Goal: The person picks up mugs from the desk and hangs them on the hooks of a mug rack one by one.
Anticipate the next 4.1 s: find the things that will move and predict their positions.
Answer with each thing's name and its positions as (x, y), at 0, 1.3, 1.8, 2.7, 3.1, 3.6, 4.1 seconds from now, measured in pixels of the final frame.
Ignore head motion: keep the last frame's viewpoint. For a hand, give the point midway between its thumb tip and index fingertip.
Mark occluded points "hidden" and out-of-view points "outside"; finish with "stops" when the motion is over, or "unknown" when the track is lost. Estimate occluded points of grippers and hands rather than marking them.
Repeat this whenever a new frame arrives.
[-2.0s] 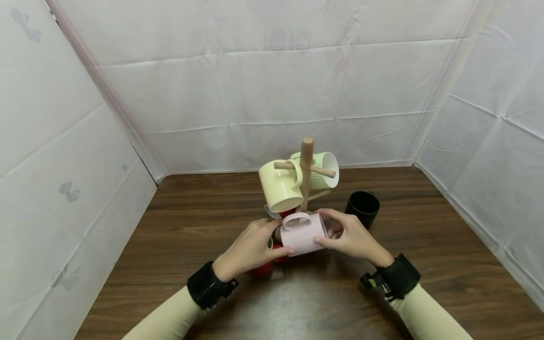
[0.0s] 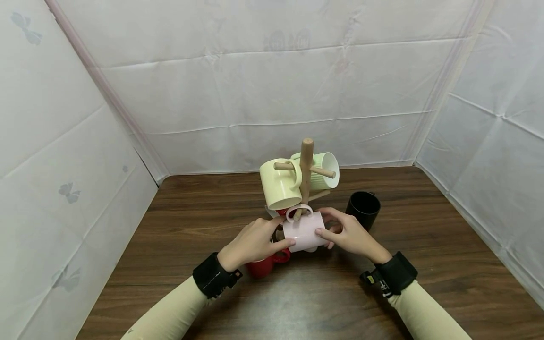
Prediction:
left hand: (286, 234) (284, 234) (278, 236) (267, 248) stops
right hand: (310, 222) (316, 218) (330, 208) (341, 207) (343, 207) stops

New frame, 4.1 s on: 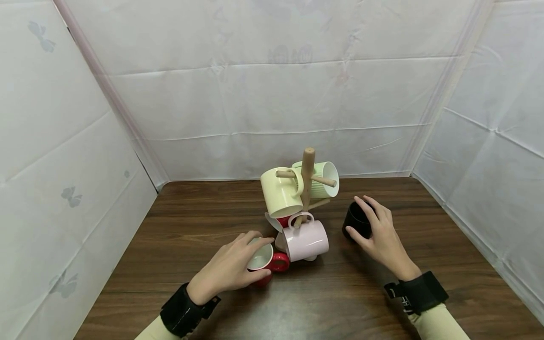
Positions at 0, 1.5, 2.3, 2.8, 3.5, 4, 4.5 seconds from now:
red mug with white interior: (262, 264) (263, 266) (276, 279) (286, 279) (314, 262) (323, 242) (327, 238)
left hand: (265, 257) (264, 259) (271, 264) (276, 258) (285, 235) (283, 218) (287, 213)
right hand: (347, 214) (346, 214) (348, 216) (348, 216) (348, 213) (353, 216) (335, 234)

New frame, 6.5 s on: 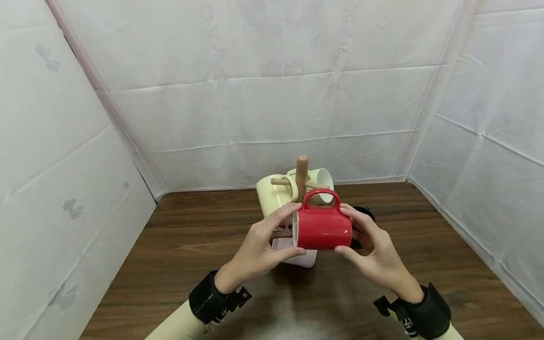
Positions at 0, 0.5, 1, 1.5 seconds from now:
right hand: (333, 232) (335, 227) (335, 223) (336, 220)

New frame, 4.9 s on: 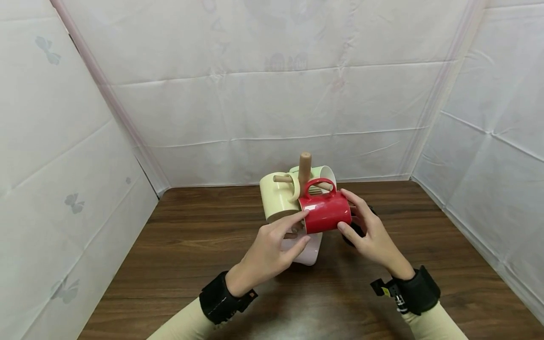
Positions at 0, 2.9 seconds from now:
left hand: (303, 227) (275, 178)
right hand: (334, 209) (319, 211)

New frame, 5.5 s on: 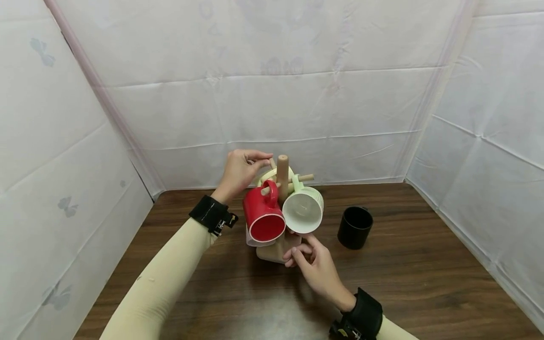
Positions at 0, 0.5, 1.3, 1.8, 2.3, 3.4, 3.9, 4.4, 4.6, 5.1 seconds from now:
black mug: (355, 228) (355, 228) (355, 228) (355, 228) (355, 228) (355, 228) (347, 228) (346, 230) (345, 232) (335, 248)
left hand: (265, 160) (265, 160) (235, 172) (226, 187) (223, 199) (220, 213) (225, 217) (228, 223) (230, 231) (267, 266)
right hand: (284, 242) (287, 244) (313, 231) (324, 217) (334, 214) (339, 216) (341, 217) (345, 222) (345, 226) (339, 248)

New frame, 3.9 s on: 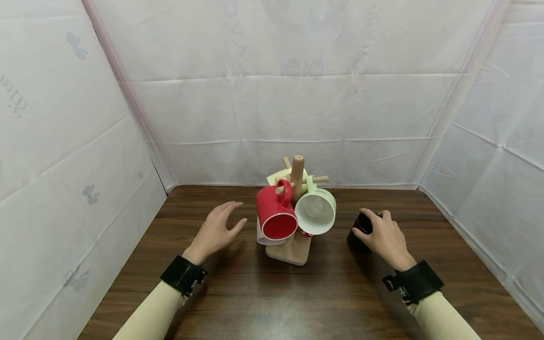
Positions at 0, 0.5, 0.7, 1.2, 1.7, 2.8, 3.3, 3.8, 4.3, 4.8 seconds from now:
black mug: (361, 231) (361, 234) (361, 236) (351, 251) (340, 270) (316, 281) (308, 274) (307, 264) (306, 259) (306, 258)
left hand: (237, 213) (240, 219) (242, 227) (277, 264) (297, 263) (292, 268) (288, 269) (288, 262) (285, 257) (285, 256)
right hand: (352, 220) (357, 226) (357, 229) (349, 251) (337, 274) (321, 285) (316, 276) (314, 267) (313, 262) (312, 260)

